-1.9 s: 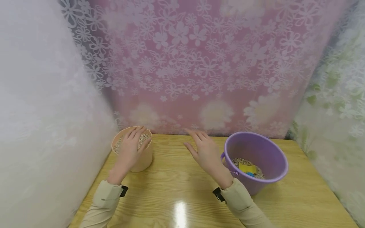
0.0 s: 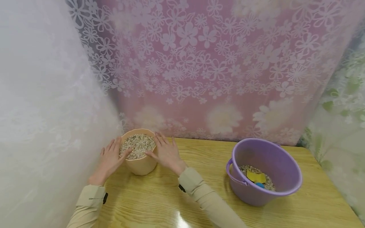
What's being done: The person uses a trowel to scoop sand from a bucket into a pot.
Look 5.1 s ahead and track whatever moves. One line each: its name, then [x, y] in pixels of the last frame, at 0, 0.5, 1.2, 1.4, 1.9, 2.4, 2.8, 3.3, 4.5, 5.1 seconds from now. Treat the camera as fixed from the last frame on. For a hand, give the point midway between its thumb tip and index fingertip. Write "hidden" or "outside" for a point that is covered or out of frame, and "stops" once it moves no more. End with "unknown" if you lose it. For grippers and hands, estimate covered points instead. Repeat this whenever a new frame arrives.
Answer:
peach flower pot: [139, 151] [139, 151] [146, 154] [147, 156] [146, 158] [147, 157] [148, 158] [153, 159] [161, 162] [167, 164]

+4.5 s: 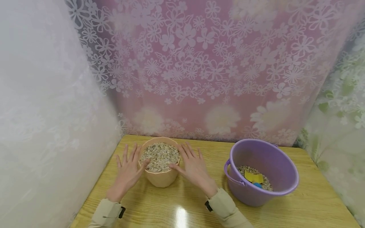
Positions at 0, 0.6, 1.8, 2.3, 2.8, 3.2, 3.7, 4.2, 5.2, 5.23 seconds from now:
peach flower pot: [160, 161] [167, 163] [181, 166] [183, 166] [187, 167] stops
left hand: [150, 152] [156, 153] [170, 155] unknown
right hand: [178, 155] [184, 156] [200, 160] [203, 161] [205, 158] [206, 159] [219, 154] [250, 157] [272, 157] [272, 157]

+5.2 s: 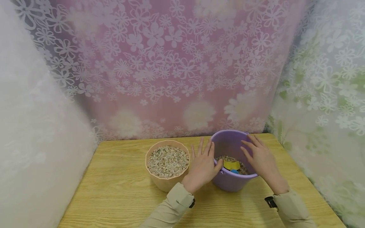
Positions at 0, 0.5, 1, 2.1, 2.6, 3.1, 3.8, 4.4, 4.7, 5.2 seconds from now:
purple bucket: [235, 161] [233, 161] [226, 161] stops
yellow trowel with blue handle: [233, 167] [233, 167] [233, 167] [226, 163] [227, 161] [222, 150] [221, 150] [226, 150] [229, 154] [228, 155]
left hand: [222, 150] [218, 150] [212, 151] [212, 151] unknown
right hand: [244, 146] [241, 147] [231, 149] [238, 163] [240, 156] [235, 145] stops

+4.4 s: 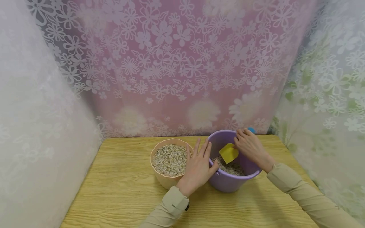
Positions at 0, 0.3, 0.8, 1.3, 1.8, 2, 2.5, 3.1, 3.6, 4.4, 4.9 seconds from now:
yellow trowel with blue handle: [233, 149] [235, 154] [235, 156] [234, 157] [233, 159] [232, 160] [228, 161] [228, 153] [231, 152] [235, 151] [234, 150]
left hand: [217, 150] [217, 150] [217, 151] [217, 150] [217, 150] [217, 150] [217, 150] [217, 150] [218, 150] [189, 148] [166, 151]
right hand: [241, 144] [242, 143] [241, 144] [239, 149] [238, 151] [237, 152] [234, 155] [237, 150] [241, 149] [245, 150] [244, 150]

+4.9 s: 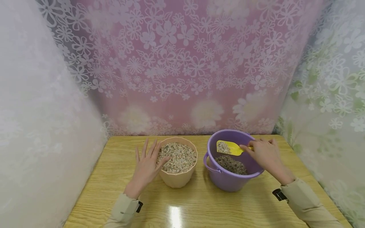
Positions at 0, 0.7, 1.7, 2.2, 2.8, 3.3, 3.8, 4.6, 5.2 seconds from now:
yellow trowel with blue handle: [236, 149] [218, 137] [180, 143] [179, 147] [189, 141] [196, 132] [221, 135] [241, 149] [241, 156]
right hand: [247, 150] [229, 137] [193, 138] [188, 139] [199, 133] [209, 125] [235, 130] [250, 142] [244, 142]

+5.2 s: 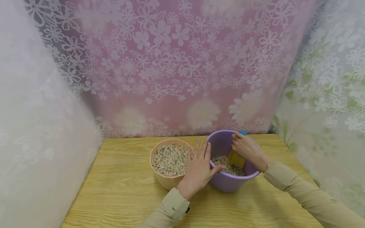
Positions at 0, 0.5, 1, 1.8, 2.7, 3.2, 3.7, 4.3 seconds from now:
yellow trowel with blue handle: [238, 156] [236, 161] [233, 165] [227, 163] [232, 154] [234, 153] [235, 153] [233, 150]
right hand: [241, 143] [241, 147] [238, 158] [233, 158] [244, 153] stops

